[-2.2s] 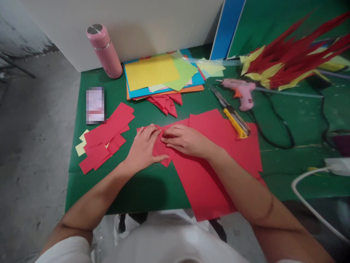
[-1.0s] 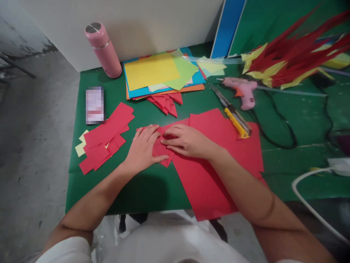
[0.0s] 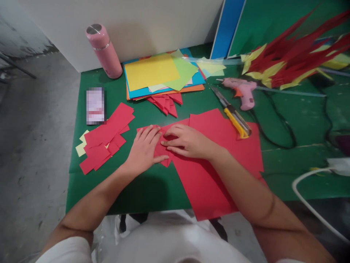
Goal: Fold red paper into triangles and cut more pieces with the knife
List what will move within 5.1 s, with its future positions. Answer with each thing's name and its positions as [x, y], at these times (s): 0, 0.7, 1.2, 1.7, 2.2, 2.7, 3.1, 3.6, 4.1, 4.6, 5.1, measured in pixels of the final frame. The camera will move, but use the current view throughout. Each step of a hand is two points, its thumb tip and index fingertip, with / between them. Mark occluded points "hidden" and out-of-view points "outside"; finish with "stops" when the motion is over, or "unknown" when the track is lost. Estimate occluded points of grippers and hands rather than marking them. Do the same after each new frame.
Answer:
left hand: [169, 156]/[163, 134] [168, 156]/[162, 142] [169, 155]/[162, 140] [169, 154]/[162, 140] [168, 154]/[162, 140] [157, 135]/[148, 126] [147, 132]/[137, 118] [155, 138]/[156, 137] [157, 140]/[162, 139] [157, 143]/[163, 138] [158, 144]/[164, 136]
right hand: [167, 147]/[162, 146] [170, 142]/[168, 145] [166, 132]/[157, 127] [185, 131]/[172, 136] [189, 131]/[183, 140] [166, 143]/[159, 138] [166, 144]/[159, 138] [167, 143]/[159, 139] [167, 143]/[160, 140] [168, 144]/[162, 143] [167, 145]/[162, 144]

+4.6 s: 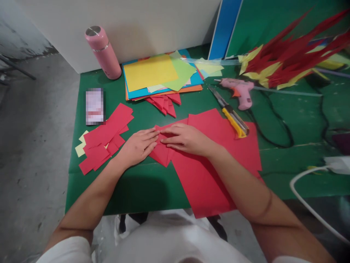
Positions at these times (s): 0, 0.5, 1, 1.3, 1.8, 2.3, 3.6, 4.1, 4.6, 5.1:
left hand: [156, 143]/[162, 138] [157, 144]/[163, 136] [157, 144]/[163, 137] [156, 142]/[160, 138] [154, 139]/[158, 137] [151, 136]/[156, 134] [144, 143]/[145, 147] [144, 144]/[145, 146] [139, 145]/[145, 147] [152, 150]/[149, 144]

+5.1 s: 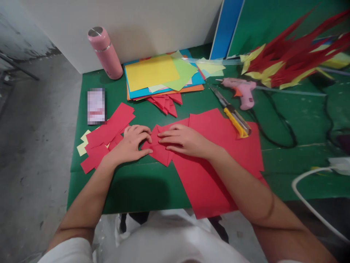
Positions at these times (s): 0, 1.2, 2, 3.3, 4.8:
left hand: [153, 150]/[149, 144] [159, 144]/[162, 132] [159, 144]/[163, 133] [159, 144]/[165, 128] [158, 144]/[164, 130]
right hand: [166, 146]/[158, 143] [174, 126]/[168, 127] [174, 130]/[168, 132] [175, 131]/[168, 133] [172, 129]/[172, 127]

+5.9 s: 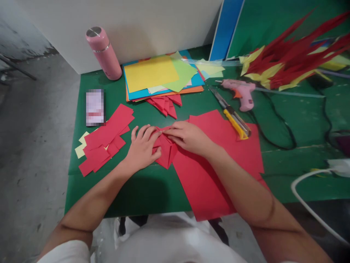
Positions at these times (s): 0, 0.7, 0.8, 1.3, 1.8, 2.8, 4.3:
left hand: [158, 145]/[161, 133] [156, 141]/[157, 133] [158, 144]/[156, 132] [142, 131]/[139, 124] [146, 132]/[145, 131] [147, 138]/[150, 138] [148, 138]/[149, 141]
right hand: [168, 135]/[162, 134] [164, 133]/[156, 126] [164, 133]/[158, 127] [167, 135]/[155, 130] [170, 137]/[157, 131] [167, 134]/[155, 128] [167, 136]/[155, 127]

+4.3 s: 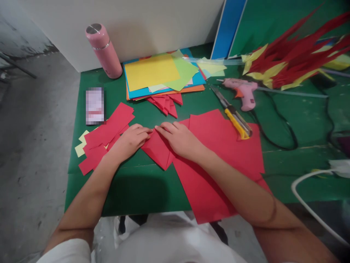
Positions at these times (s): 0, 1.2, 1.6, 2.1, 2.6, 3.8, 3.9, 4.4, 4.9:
folded red paper: [160, 148] [160, 148] [161, 147] [162, 148] [163, 149] [164, 147] [164, 147] [161, 133] [162, 134]
left hand: [148, 138]/[150, 140] [147, 137]/[145, 139] [150, 136]/[146, 137] [155, 143]/[155, 141] [157, 142]/[160, 140] [159, 152]/[152, 146] [159, 152]/[153, 146] [157, 139]/[149, 138] [157, 138]/[151, 138]
right hand: [168, 135]/[156, 127] [169, 134]/[156, 127] [169, 134]/[156, 124] [168, 133]/[156, 126] [168, 133]/[157, 128] [164, 135]/[164, 130] [164, 135]/[163, 130] [170, 131]/[172, 135] [174, 127]/[172, 130]

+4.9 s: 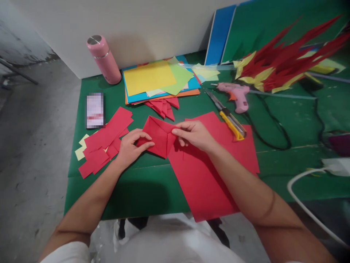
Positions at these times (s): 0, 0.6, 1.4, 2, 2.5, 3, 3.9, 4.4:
folded red paper: [160, 137] [163, 139] [162, 145] [164, 143] [163, 147] [163, 145] [163, 146] [164, 137]
left hand: [155, 141]/[150, 140] [141, 139]/[148, 142] [164, 158]/[156, 144] [165, 164]/[157, 143] [156, 153]/[158, 143] [159, 162]/[160, 141] [161, 164]/[159, 143] [154, 146]/[155, 146]
right hand: [171, 129]/[170, 132] [178, 132]/[173, 135] [159, 148]/[157, 129] [174, 145]/[168, 132] [163, 164]/[161, 148] [171, 155]/[167, 143] [169, 152]/[162, 141] [173, 138]/[173, 140]

